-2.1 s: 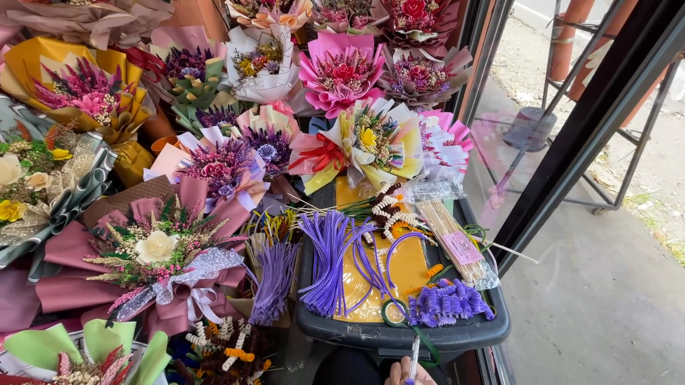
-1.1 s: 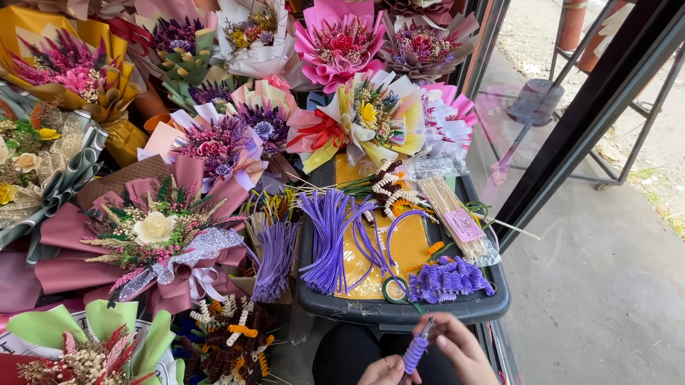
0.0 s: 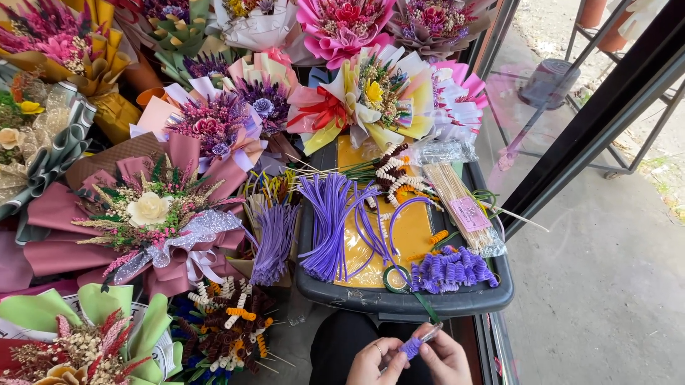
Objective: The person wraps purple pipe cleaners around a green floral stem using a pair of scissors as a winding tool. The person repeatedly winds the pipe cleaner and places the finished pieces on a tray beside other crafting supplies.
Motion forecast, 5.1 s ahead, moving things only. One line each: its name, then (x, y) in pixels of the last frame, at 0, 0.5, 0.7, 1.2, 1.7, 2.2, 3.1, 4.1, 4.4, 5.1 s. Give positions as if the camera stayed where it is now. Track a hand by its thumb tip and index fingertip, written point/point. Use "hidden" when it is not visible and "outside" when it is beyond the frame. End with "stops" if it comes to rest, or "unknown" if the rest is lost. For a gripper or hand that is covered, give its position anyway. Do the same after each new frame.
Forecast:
silver pen-like winding tool: (412, 348) (409, 356) (407, 353) (399, 356) (413, 361) (385, 338) (377, 333) (372, 343) (372, 368) (372, 356)
purple pipe cleaner: (411, 348) (409, 354) (409, 346) (406, 342) (431, 335) (418, 353) (409, 357) (415, 362) (421, 358) (477, 302)
left hand: (406, 353)/(407, 352) (406, 354)/(412, 363) (405, 348)/(407, 351) (392, 346)/(403, 348) (403, 381)/outside (415, 368)/(392, 356) (411, 356)/(387, 351) (387, 337)/(388, 348) (373, 357)/(377, 374) (375, 361)/(382, 358)
right hand: (421, 346)/(415, 337) (414, 353)/(403, 347) (415, 344)/(406, 342) (394, 355)/(388, 334) (415, 350)/(413, 342) (407, 377)/(404, 371) (397, 384)/(404, 332) (409, 368)/(411, 358) (414, 362)/(418, 358) (469, 311)/(474, 300)

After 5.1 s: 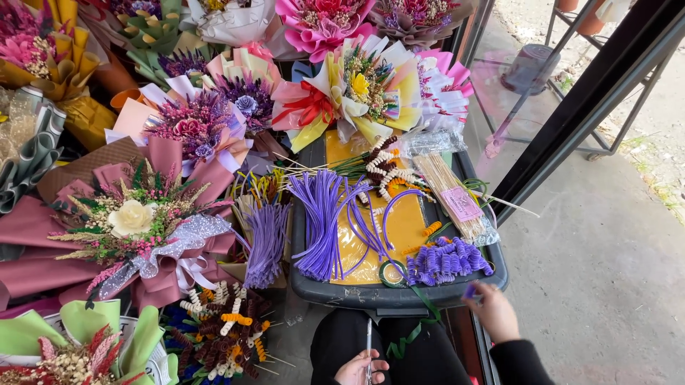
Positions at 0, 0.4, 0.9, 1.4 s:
silver pen-like winding tool: (369, 351) (367, 348) (367, 341) (368, 333)
purple pipe cleaner: (470, 291) (487, 267) stops
left hand: (372, 355)/(380, 352) (370, 353)/(377, 350) (368, 347)/(381, 339) (366, 333)/(374, 345)
right hand: (462, 300)/(467, 289) (476, 281)/(495, 254) (478, 273)/(496, 260) (384, 269)/(377, 250)

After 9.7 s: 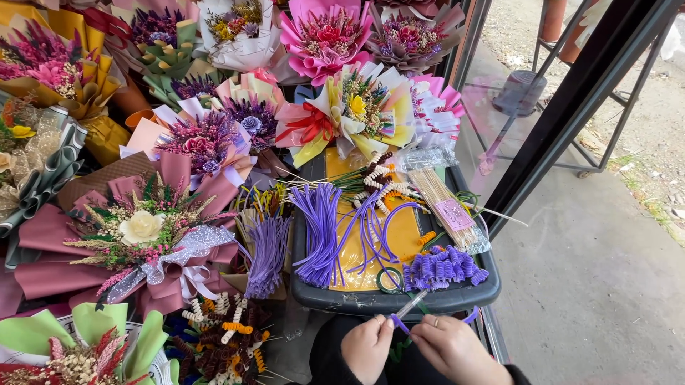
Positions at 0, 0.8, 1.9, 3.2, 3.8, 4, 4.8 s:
silver pen-like winding tool: (400, 313) (408, 342) (410, 350) (394, 334) (392, 340) (389, 334) (394, 337)
purple pipe cleaner: (405, 327) (410, 344) (408, 351) (393, 336) stops
left hand: (390, 322)/(386, 335) (400, 342)/(392, 364) (402, 348)/(390, 371) (381, 335)/(372, 361) (381, 343)/(369, 366) (376, 337)/(363, 360) (382, 341)/(372, 365)
right hand: (413, 337)/(414, 336) (418, 350)/(426, 350) (417, 346)/(413, 353) (413, 347)/(411, 349) (409, 340)/(412, 341) (406, 349)/(408, 353) (407, 336)/(408, 333)

